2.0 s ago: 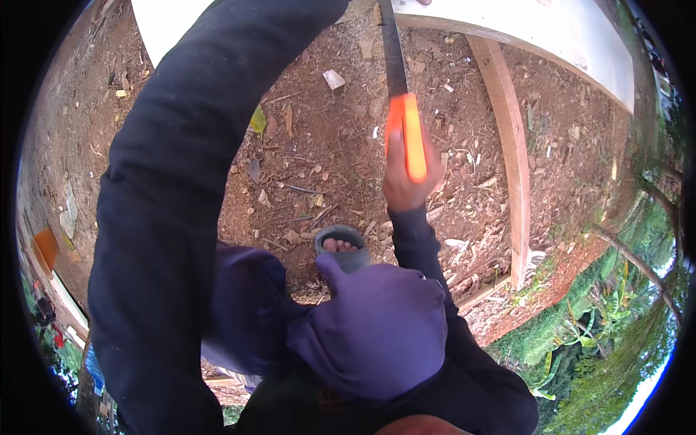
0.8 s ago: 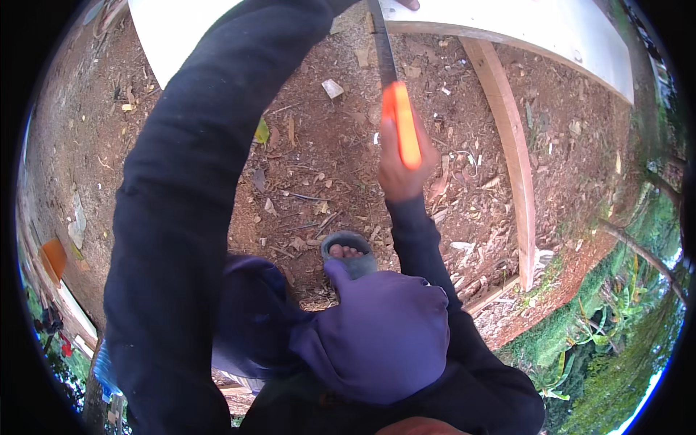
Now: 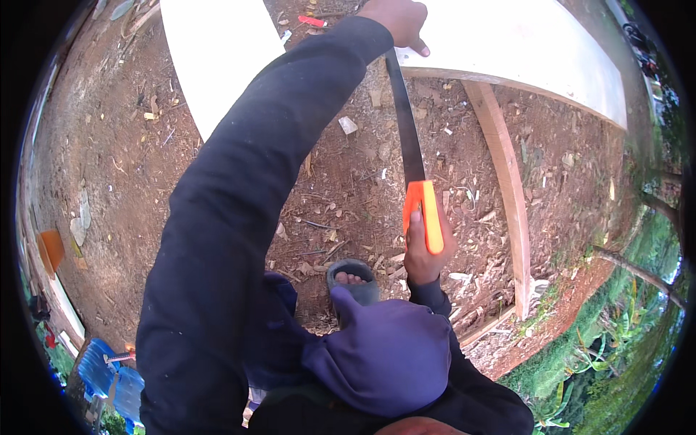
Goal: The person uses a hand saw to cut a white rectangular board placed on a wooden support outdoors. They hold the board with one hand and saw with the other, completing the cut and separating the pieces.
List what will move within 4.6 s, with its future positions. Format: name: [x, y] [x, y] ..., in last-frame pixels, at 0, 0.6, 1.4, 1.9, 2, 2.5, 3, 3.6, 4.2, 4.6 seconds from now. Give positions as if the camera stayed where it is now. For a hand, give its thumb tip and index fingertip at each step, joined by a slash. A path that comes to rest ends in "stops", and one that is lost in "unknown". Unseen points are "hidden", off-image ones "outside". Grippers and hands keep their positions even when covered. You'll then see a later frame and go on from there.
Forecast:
hand saw with orange handle: [411, 158] [405, 134] [439, 263] [435, 261] [432, 253] [430, 249] [431, 250] [430, 248] [433, 248] [438, 245]
large white board: [511, 41] [518, 51] [524, 44] [526, 81] [516, 88] stops
left hand: [421, 54]/[404, 26] [419, 48]/[401, 21] [396, 12]/[374, 19] [406, 102]/[414, 109] [386, 116]/[399, 117] [397, 134]/[403, 135] [396, 139]/[399, 134] [395, 130]/[403, 129] [398, 128]/[408, 123] [406, 132]/[430, 129]
right hand: [412, 218]/[425, 195] [406, 175]/[415, 155] [417, 333]/[439, 318] [402, 313]/[422, 297] [401, 312]/[421, 295] [395, 306]/[417, 289] [393, 306]/[417, 289] [392, 305]/[417, 288] [395, 302]/[420, 286] [397, 301]/[420, 284]

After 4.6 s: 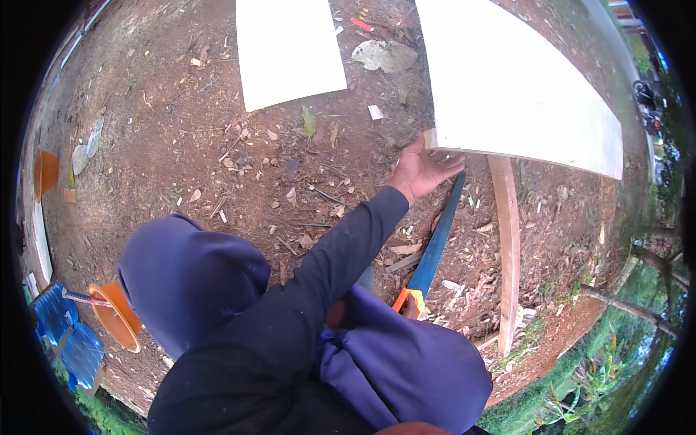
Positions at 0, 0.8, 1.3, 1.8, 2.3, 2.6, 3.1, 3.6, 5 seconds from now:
hand saw with orange handle: [433, 256] [450, 275] [395, 259] [284, 130] [141, 159] [138, 219] [136, 250] [152, 240] [118, 216]
left hand: [423, 131]/[443, 136] [434, 187]/[433, 193] [362, 132]/[371, 145] outside [218, 112]/[199, 116] [197, 201]/[186, 200] [204, 223]/[196, 222] [219, 205]/[212, 201] [185, 249]/[176, 235]
right hand: [384, 308]/[410, 293] [432, 337]/[436, 317] [418, 313]/[404, 298] [339, 229]/[340, 206] [315, 231]/[318, 207] [322, 231]/[323, 211] [361, 211]/[361, 202] [337, 227]/[343, 212] [358, 223]/[361, 215]

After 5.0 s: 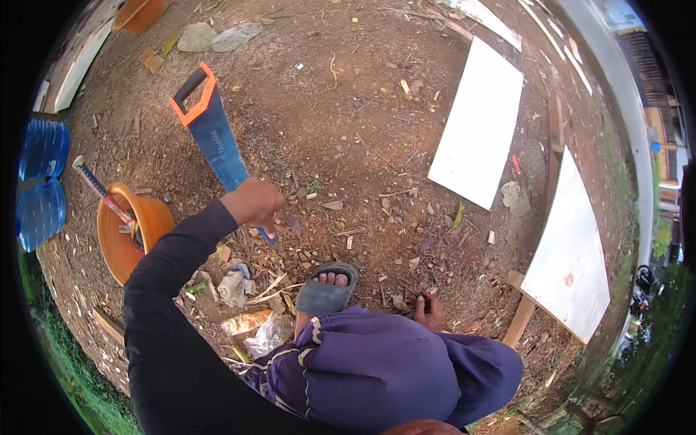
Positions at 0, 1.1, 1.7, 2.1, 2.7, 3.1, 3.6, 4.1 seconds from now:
hand saw with orange handle: [216, 141] [211, 110] stops
small white board: [478, 122] [475, 121] [471, 93] outside [136, 87] stops
left hand: [270, 233]/[265, 211] [338, 299]/[353, 299] [343, 298]/[361, 293] [337, 304]/[357, 298] [305, 316]/[342, 308] [191, 273]/[199, 256] [120, 250]/[117, 241] [148, 244]/[148, 236]
right hand: [421, 300]/[425, 295] [482, 170]/[510, 167] [494, 137]/[485, 140] [423, 33]/[404, 40] [390, 180]/[394, 162] [401, 193]/[401, 176] [400, 198]/[398, 181] [396, 201]/[396, 186]

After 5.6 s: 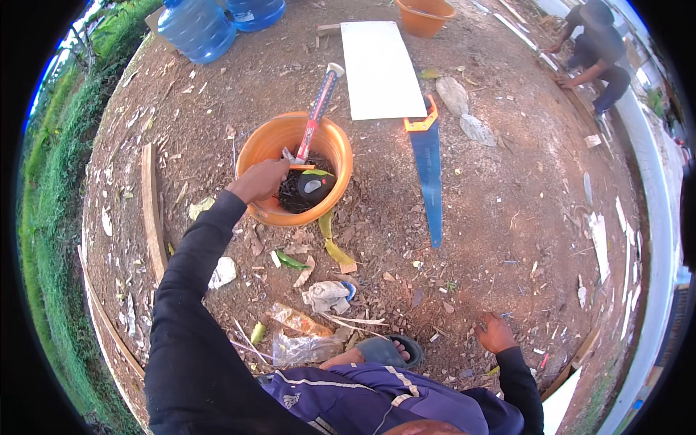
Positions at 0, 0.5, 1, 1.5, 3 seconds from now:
claw hammer with red and blue handle: [315, 115] [332, 107] [507, 178] [523, 428] [512, 397]
left hand: [282, 175]/[280, 175] [333, 103]/[333, 107] [451, 125]/[454, 124] [491, 416]/[498, 417] [574, 358]/[573, 358]
right hand: [475, 327]/[483, 315] [474, 332]/[482, 323] [463, 375]/[447, 368] [498, 400]/[492, 387] [518, 392]/[503, 391]

